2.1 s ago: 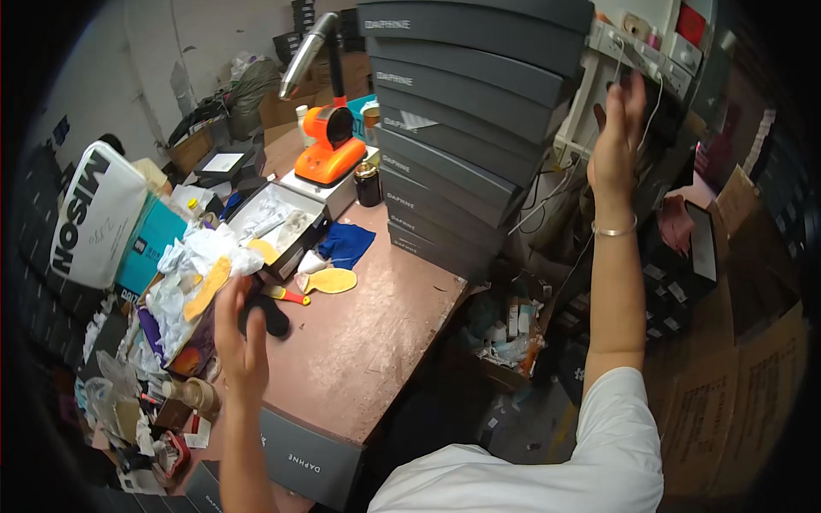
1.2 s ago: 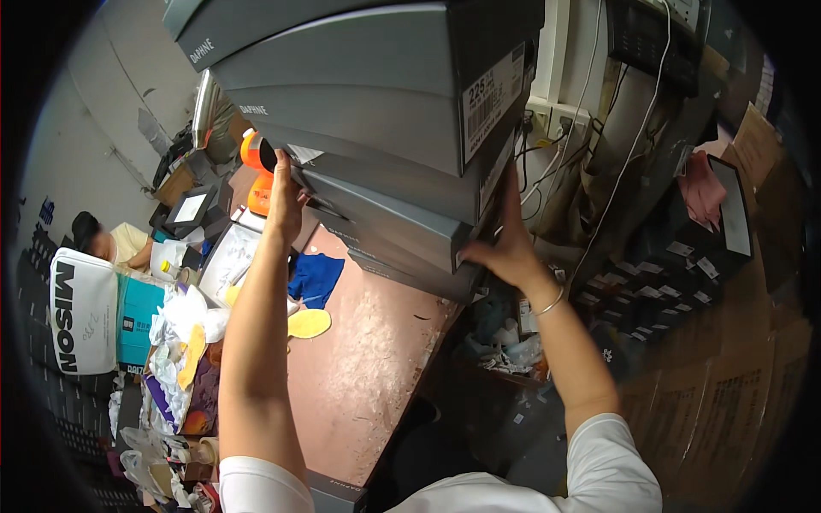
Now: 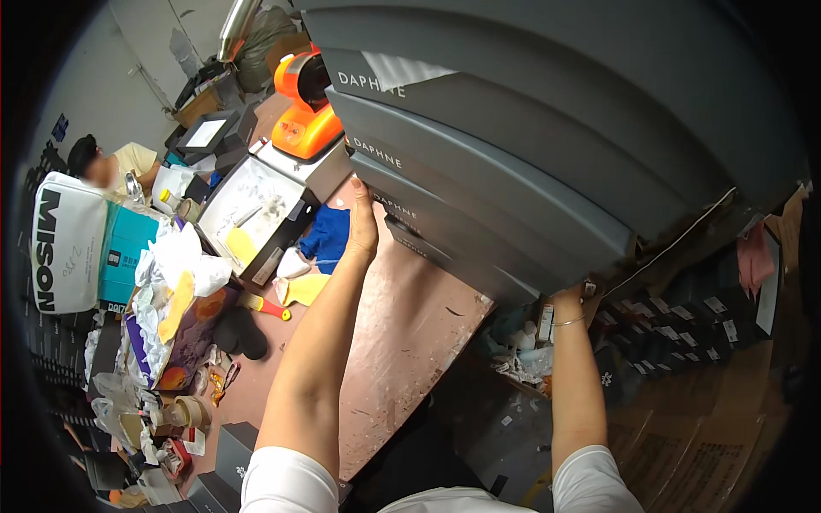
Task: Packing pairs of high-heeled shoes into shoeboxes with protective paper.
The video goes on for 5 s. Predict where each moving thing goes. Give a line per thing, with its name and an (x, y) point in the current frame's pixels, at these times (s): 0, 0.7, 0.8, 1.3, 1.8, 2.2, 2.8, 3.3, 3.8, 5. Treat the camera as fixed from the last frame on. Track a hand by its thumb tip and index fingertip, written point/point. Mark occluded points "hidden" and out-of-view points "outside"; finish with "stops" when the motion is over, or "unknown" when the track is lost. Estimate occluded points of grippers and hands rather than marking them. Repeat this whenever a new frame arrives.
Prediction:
tall stack of grey shoeboxes: (513, 147) (514, 150) (520, 146) (523, 115) (534, 113) (516, 86) (504, 67) (325, 341) stops
grey shoebox lid: (239, 458) (239, 458) (239, 458) (239, 458) (239, 458) (239, 458) (239, 458) (239, 458) (285, 464) (254, 491)
grey shoebox base: outside outside outside outside outside outside outside outside (283, 481) (285, 438)
left hand: (349, 179)/(358, 172) (357, 177)/(380, 189) (354, 176)/(379, 192) (349, 118)/(368, 118) (366, 69)/(357, 61) (301, 47)/(311, 45) outside (203, 461)/(184, 440) (306, 503)/(295, 489) (353, 479)/(330, 459)
right hand: (572, 245)/(564, 230) (515, 304)/(531, 268) (518, 305)/(543, 258) (555, 259)/(602, 189) (566, 253)/(654, 165) (587, 241)/(684, 153) (705, 109)/(710, 37) (433, 404)/(423, 365) (312, 469)/(330, 449) (329, 508)/(320, 497)

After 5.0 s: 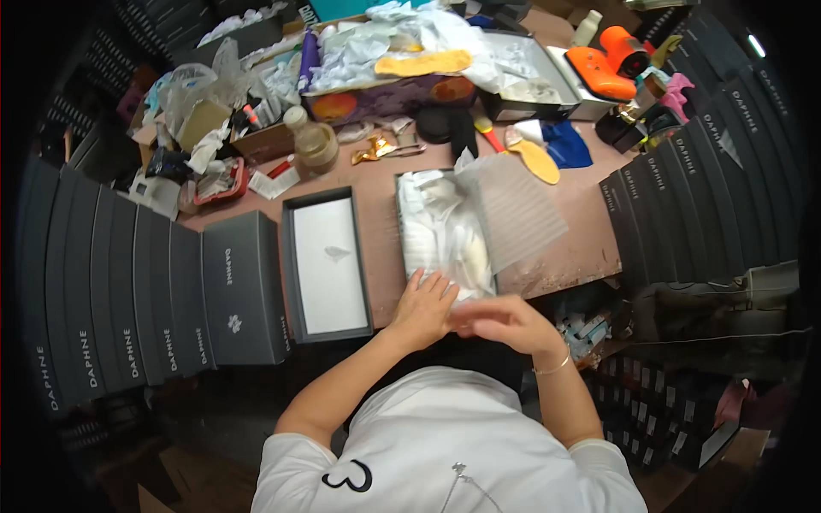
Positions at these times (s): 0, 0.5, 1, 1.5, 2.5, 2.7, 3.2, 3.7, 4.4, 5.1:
grey shoebox lid: (326, 264) (326, 264) (328, 265) (336, 267) (336, 278) stops
grey shoebox base: (444, 237) (419, 257) stops
white foam sheet: (507, 212) (433, 236) (463, 226) (448, 228) stops
beige high-heeled shoe: (467, 244) (509, 203) (538, 234) stops
white shoe bag: (455, 231) (507, 203) (538, 234) stops
left hand: (459, 319)/(455, 287) (448, 323)/(439, 286) (332, 236)/(323, 246) (347, 240)/(338, 251) (345, 256)/(338, 263) (345, 255)/(340, 263) (346, 255)/(332, 265) (344, 263)/(339, 265) (347, 257)/(345, 260) (350, 259)/(346, 252)
right hand: (476, 326)/(457, 312) (515, 182)/(515, 138) (536, 245)/(539, 220) (409, 298)/(404, 282) stops

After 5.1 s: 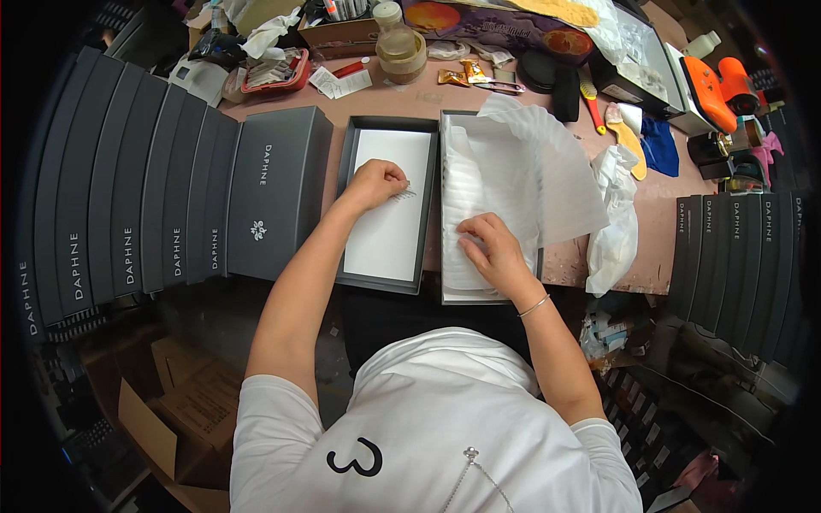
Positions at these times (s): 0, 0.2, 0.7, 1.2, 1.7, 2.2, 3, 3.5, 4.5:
grey shoebox lid: (387, 205) (388, 182) (387, 181) (387, 180) (379, 182) stops
grey shoebox base: (491, 206) (491, 206) (491, 206) (491, 206) (491, 206) (491, 206) (490, 209) (526, 190) (516, 199)
white foam sheet: (526, 183) (526, 183) (526, 183) (526, 183) (529, 197) (539, 196) (451, 181) (540, 172) (626, 214)
beige high-heeled shoe: hidden hidden hidden hidden hidden (480, 345) (480, 345) (480, 345) (507, 203)
white shoe bag: hidden hidden hidden hidden hidden (480, 345) (480, 345) (480, 345) (534, 185)
left hand: (404, 187)/(401, 178) (403, 169)/(402, 165) (400, 157)/(394, 158) (427, 189)/(413, 154) (499, 332)/(504, 312) (460, 264)/(464, 255) (438, 168)/(427, 154) (465, 189)/(467, 173) (370, 163)/(399, 144)
right hand: (465, 243)/(464, 231) (465, 242)/(464, 231) (468, 244)/(466, 234) (466, 242)/(465, 231) (556, 264)/(579, 248) (570, 240)/(576, 223) (526, 206)/(533, 186) (569, 198)/(569, 199) (422, 305)/(414, 297)

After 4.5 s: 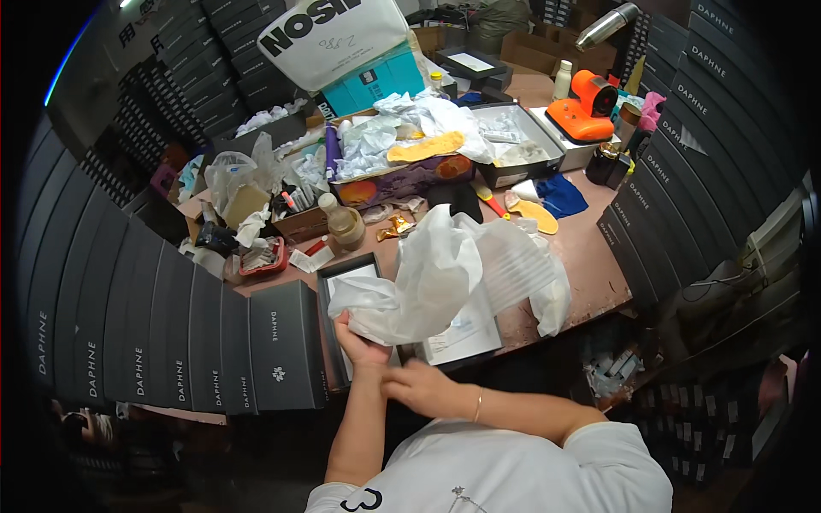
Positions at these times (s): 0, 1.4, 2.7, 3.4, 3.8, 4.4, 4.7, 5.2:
beige high-heeled shoe: (404, 295) (382, 334) (383, 333) (374, 338) (395, 376) (402, 357) (389, 348) (384, 322)
white shoe bag: (417, 280) (342, 271) stops
crumpled paper wad: hidden (397, 318) (443, 288) (447, 309) (449, 320) stops
white foam toe insert: hidden hidden (382, 324) (432, 258) stops
left hand: (340, 312)/(355, 295) (367, 338)/(405, 327) (356, 334)/(398, 331) (341, 338)/(382, 323) (339, 331)/(367, 320) (357, 319)/(366, 307) (352, 335)/(377, 321) (355, 319)/(376, 310)
right hand: (402, 390)/(393, 385) (427, 367)/(424, 344) (425, 309)/(427, 287) (400, 333)/(397, 303) (363, 372)/(364, 353) (363, 369)/(362, 339) (359, 356)/(368, 343) (395, 318)/(401, 326)

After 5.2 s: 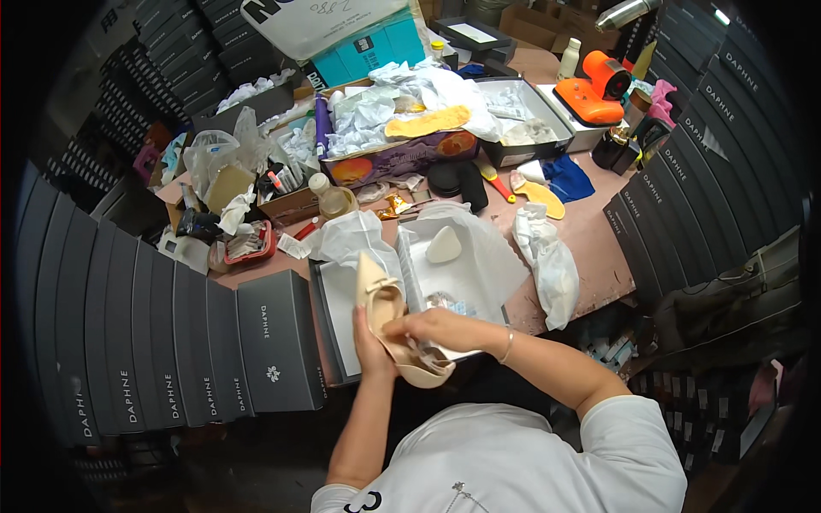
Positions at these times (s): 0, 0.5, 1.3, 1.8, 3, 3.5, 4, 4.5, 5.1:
beige high-heeled shoe: (549, 267) (549, 267) (549, 267) (549, 267) (552, 268) (389, 264) (330, 311) (432, 306) (424, 313)
white shoe bag: (549, 267) (549, 267) (549, 267) (549, 267) (554, 268) (386, 280) (353, 358) (345, 351) (447, 308)
beige high-heeled shoe: (395, 321) (353, 337) (386, 335) (403, 344) (347, 305) stops
white foam toe insert: (444, 246) (448, 254) (384, 313) (400, 323) hidden hidden hidden hidden hidden
left hand: (357, 308)/(379, 297) (326, 322)/(363, 307) (375, 316)/(399, 316) (389, 332)/(402, 329) (349, 307)/(327, 288) (410, 320)/(421, 292) (374, 361)/(361, 337) (263, 337)/(279, 343) (383, 308)/(428, 294)
right hand: (404, 311)/(408, 316) (448, 261)/(448, 249) (433, 294)/(426, 282) (414, 300)/(402, 260) (555, 269)/(566, 243) (443, 339)/(460, 288) (430, 398)/(435, 386) (489, 301)/(481, 284) (452, 344)/(450, 303)

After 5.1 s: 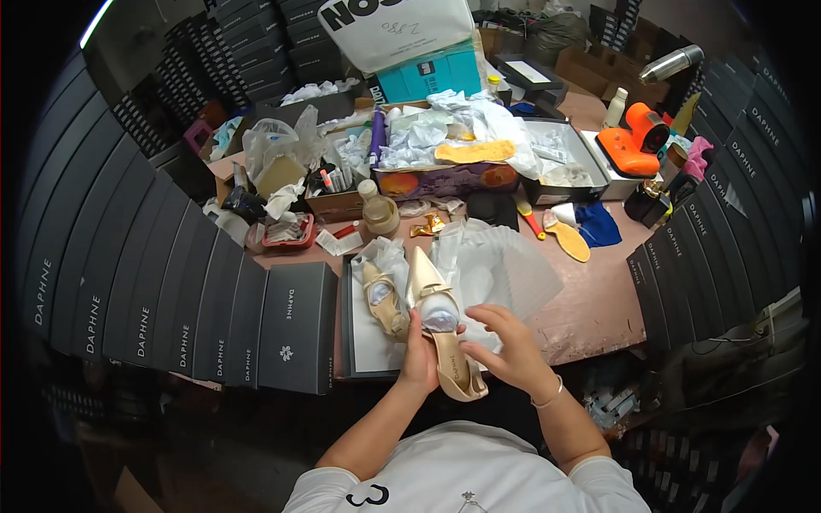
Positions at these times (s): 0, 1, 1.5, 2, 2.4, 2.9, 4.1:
beige high-heeled shoe: (441, 323) (421, 325) (438, 347) (421, 339) (417, 346) (410, 350) (388, 372)
crumpled paper wad: (440, 317) (482, 284) (482, 293) (482, 293) (482, 293) (482, 293) hidden
white foam toe insert: hidden (416, 312) (414, 317) (412, 323) (426, 341) (460, 256) (461, 249)
left hand: (405, 311)/(449, 307) (389, 309)/(432, 307) (399, 330)/(437, 324) (387, 327)/(429, 322) (383, 327)/(422, 319) (370, 332)/(402, 317) (345, 338)/(397, 324)
right hand: (462, 353)/(467, 315) (479, 295)/(471, 272) (434, 336)/(433, 329) (453, 331)/(443, 316) (447, 349)/(450, 344) (370, 334)/(383, 334) (467, 268)/(467, 258)

